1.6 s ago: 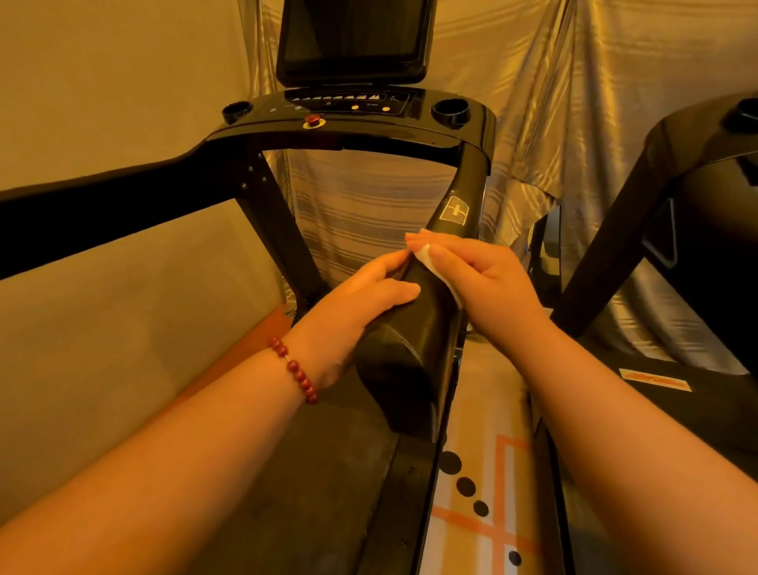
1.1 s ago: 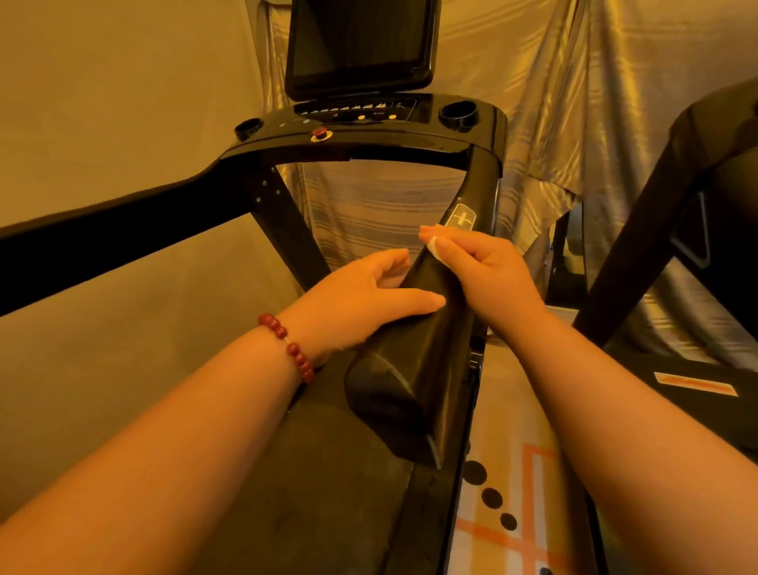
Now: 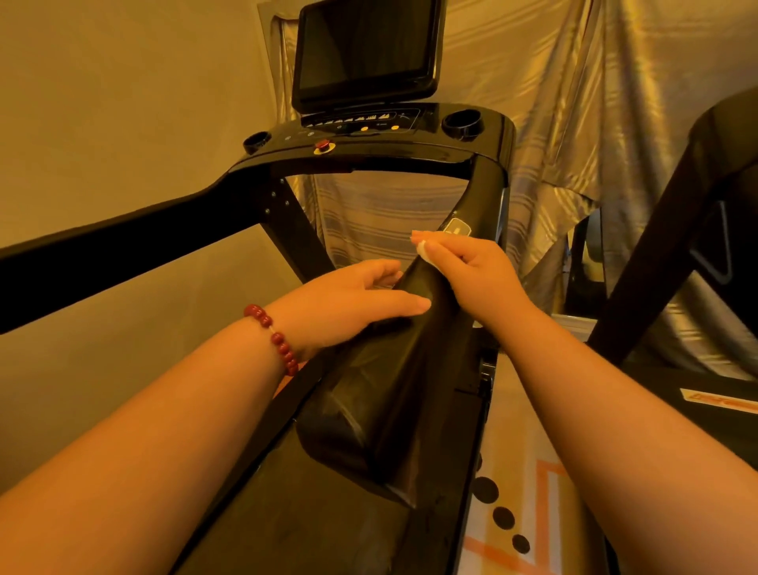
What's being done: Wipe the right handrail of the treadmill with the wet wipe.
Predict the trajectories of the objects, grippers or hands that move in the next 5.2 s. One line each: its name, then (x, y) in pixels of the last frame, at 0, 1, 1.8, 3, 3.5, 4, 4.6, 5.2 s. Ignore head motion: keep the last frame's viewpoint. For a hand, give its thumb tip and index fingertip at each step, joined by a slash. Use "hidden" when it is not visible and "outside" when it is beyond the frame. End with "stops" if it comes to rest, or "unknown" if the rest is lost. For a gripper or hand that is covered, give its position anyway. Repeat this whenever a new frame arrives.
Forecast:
white wet wipe: (423, 250) (424, 261) (442, 247) (444, 241) (448, 235) (455, 223) (447, 214) (437, 231)
left hand: (429, 307)/(420, 270) (438, 292)/(436, 260) (450, 264)/(433, 229) (459, 260)/(444, 232) (455, 259)/(439, 229) (469, 249)/(454, 236) (463, 248)/(446, 236) (464, 249)/(452, 240)
right hand: (424, 246)/(409, 234) (428, 256)/(410, 239) (444, 245)/(432, 226) (446, 239)/(432, 222) (453, 231)/(437, 217) (458, 222)/(445, 209) (447, 207)/(434, 204) (436, 228)/(424, 219)

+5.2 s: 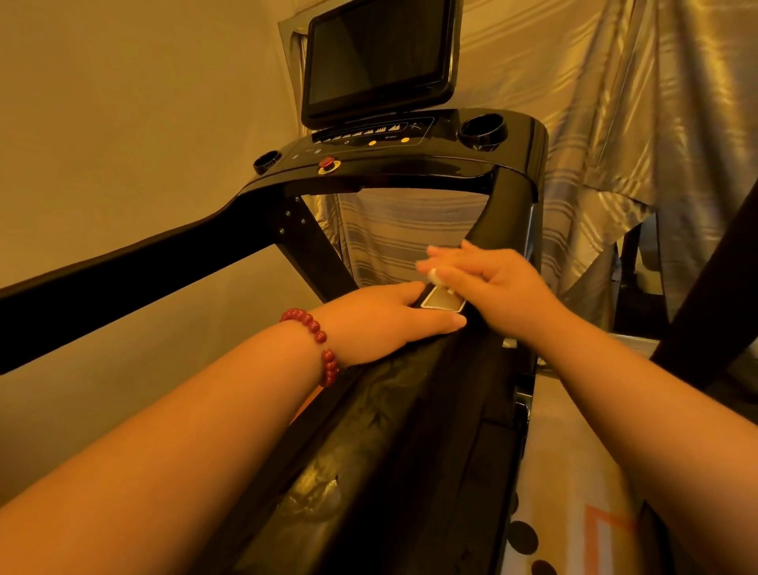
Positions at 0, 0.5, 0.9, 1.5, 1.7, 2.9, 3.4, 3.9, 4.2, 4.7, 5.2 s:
white wet wipe: (435, 276) (462, 269) (463, 268) (475, 238) (477, 232) (477, 220) (466, 229) (480, 222) (477, 225) (477, 228) (484, 208)
left hand: (465, 308)/(454, 288) (469, 289)/(466, 268) (472, 281)/(461, 271) (469, 274)/(452, 248) (475, 273)/(468, 252) (481, 257)/(462, 228) (486, 255)/(481, 232) (496, 240)/(490, 217) (494, 239)/(489, 213) (496, 246)/(497, 220) (500, 242)/(496, 215)
right hand: (434, 272)/(417, 263) (464, 268)/(448, 249) (468, 266)/(454, 246) (480, 235)/(470, 217) (480, 228)/(471, 212) (474, 217)/(466, 200) (467, 226)/(458, 210) (480, 222)/(471, 207) (475, 226)/(466, 212) (475, 229)/(467, 214) (483, 207)/(476, 193)

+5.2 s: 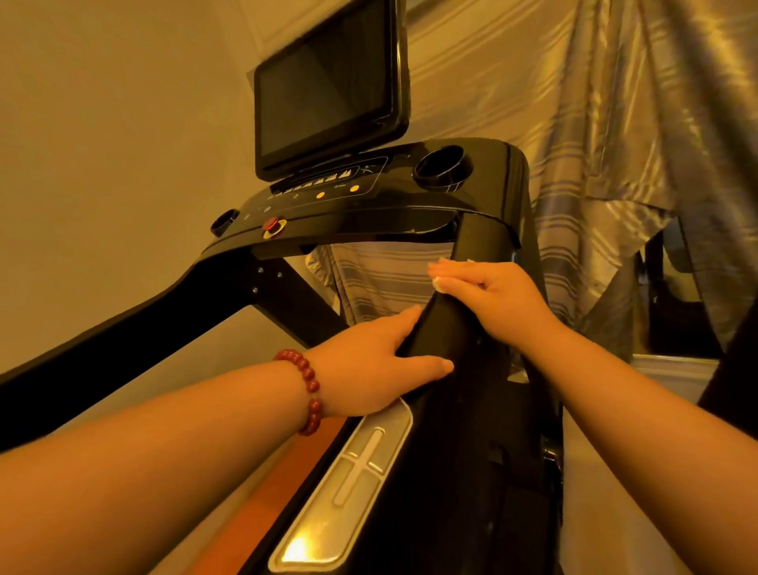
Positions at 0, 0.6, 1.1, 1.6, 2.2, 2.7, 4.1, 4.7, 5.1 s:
white wet wipe: (438, 283) (439, 277) (447, 276) (447, 269) (468, 237) (472, 228) (466, 290) (452, 285) (443, 296)
left hand: (452, 352)/(449, 301) (460, 320)/(460, 289) (455, 295)/(455, 263) (455, 285)/(456, 255) (464, 272)/(456, 245) (466, 272)/(458, 244) (432, 302)/(442, 280) (426, 307)/(444, 287) (413, 310)/(434, 291)
right hand: (436, 282)/(425, 264) (440, 275)/(429, 256) (447, 275)/(438, 254) (447, 269)/(440, 247) (468, 238)/(462, 214) (471, 227)/(467, 204) (466, 295)/(463, 264) (447, 291)/(442, 279) (447, 305)/(433, 287)

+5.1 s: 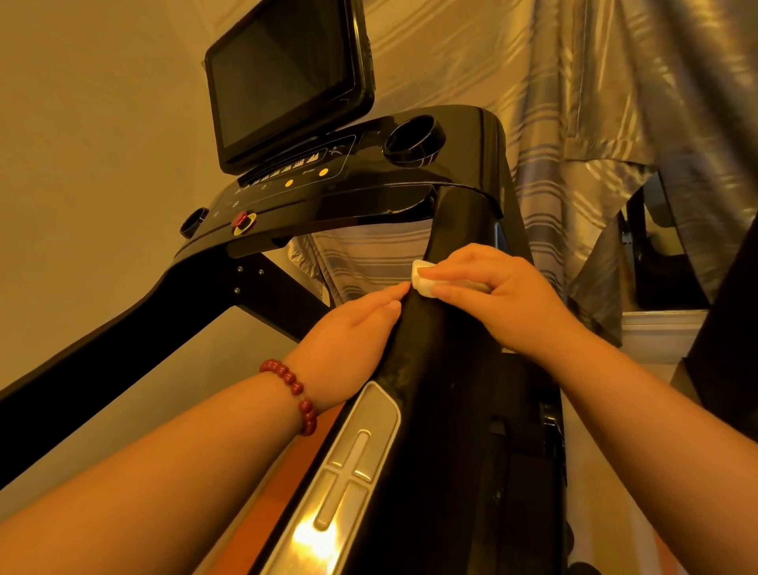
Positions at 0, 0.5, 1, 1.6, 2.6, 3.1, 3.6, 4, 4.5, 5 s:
white wet wipe: (423, 277) (427, 274) (418, 290) (452, 285) (482, 226) (492, 229) (502, 237) (501, 242) (503, 247) (510, 265)
left hand: (393, 296)/(414, 273) (397, 297)/(416, 273) (401, 296)/(428, 276) (424, 287)/(427, 259) (478, 245)/(476, 208) (485, 244)/(479, 208) (492, 247)/(487, 209) (495, 248)/(492, 210) stops
right hand: (428, 287)/(411, 269) (428, 284)/(418, 267) (422, 304)/(413, 280) (456, 296)/(459, 272) (482, 234)/(487, 214) (489, 234)/(494, 217) (502, 229)/(507, 214) (502, 227)/(506, 218) (504, 235)/(507, 226) (511, 253)/(514, 246)

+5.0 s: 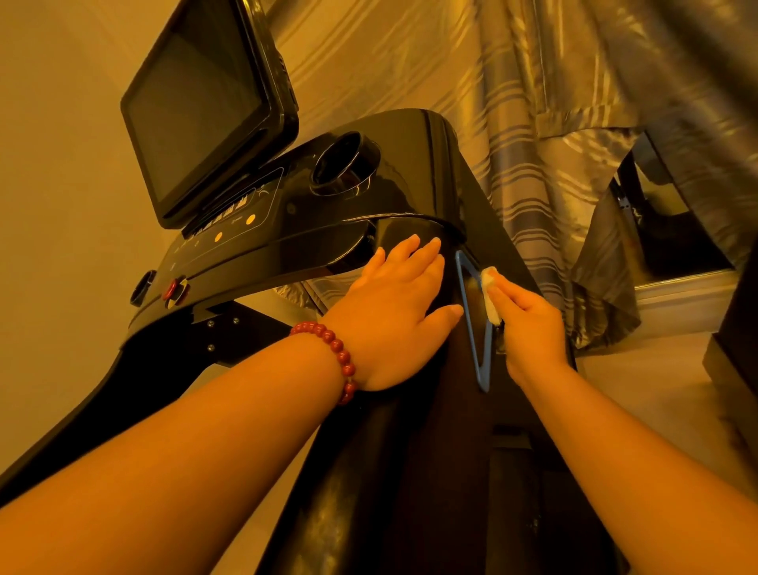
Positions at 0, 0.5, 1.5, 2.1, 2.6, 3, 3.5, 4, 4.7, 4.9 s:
white wet wipe: (489, 294) (499, 322) (490, 308) (481, 337) (456, 331) (460, 351) (472, 319) (490, 318) (496, 353) (494, 364)
left hand: (461, 299)/(450, 247) (458, 297)/(451, 246) (447, 292)/(450, 247) (433, 310)/(435, 260) (426, 304)/(430, 264) (426, 304)/(432, 262) (448, 319)/(454, 269) (449, 319)/(455, 271) (433, 320)/(441, 274) (426, 343)/(435, 288)
right hand: (486, 280)/(489, 268) (495, 305)/(496, 299) (486, 289)/(492, 285) (475, 320)/(477, 313) (452, 316)/(453, 301) (457, 345)/(461, 329) (463, 307)/(465, 294) (485, 303)/(488, 290) (494, 334)/(486, 339) (488, 340)/(485, 347)

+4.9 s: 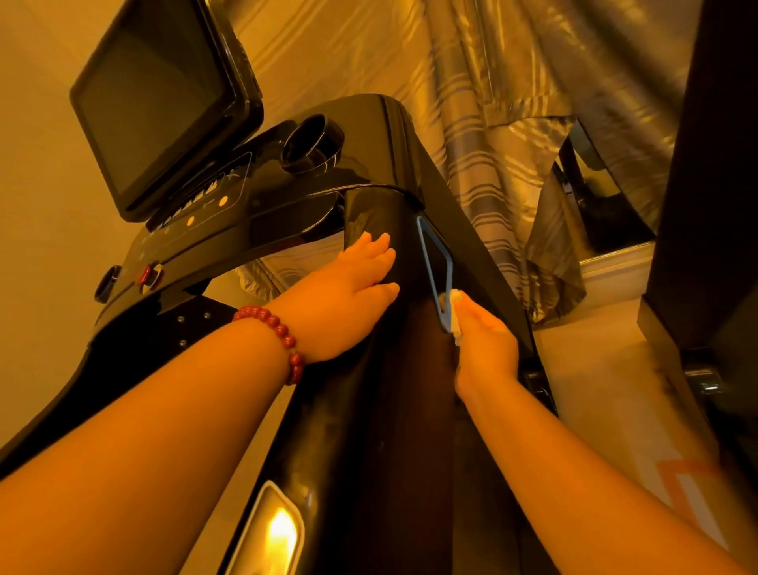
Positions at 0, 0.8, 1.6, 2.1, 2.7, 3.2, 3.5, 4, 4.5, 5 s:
white wet wipe: (455, 311) (413, 301) (411, 325) (424, 347) (445, 331) (449, 350) (450, 342) (410, 373) (380, 396) (376, 383)
left hand: (395, 281)/(400, 239) (371, 337)/(373, 282) (369, 336)/(376, 282) (382, 330)/(387, 277) (384, 330)/(388, 278) (379, 328)/(384, 278) (364, 330)/(377, 287) (349, 400)/(351, 319) (333, 407)/(345, 329) (330, 406)/(342, 332)
right hand: (448, 290)/(446, 298) (403, 289)/(408, 273) (403, 317)/(408, 295) (420, 335)/(425, 313) (444, 321)/(450, 301) (450, 334)/(451, 327) (448, 322)/(446, 323) (404, 355)/(410, 332) (371, 394)/(371, 364) (373, 385)/(368, 359)

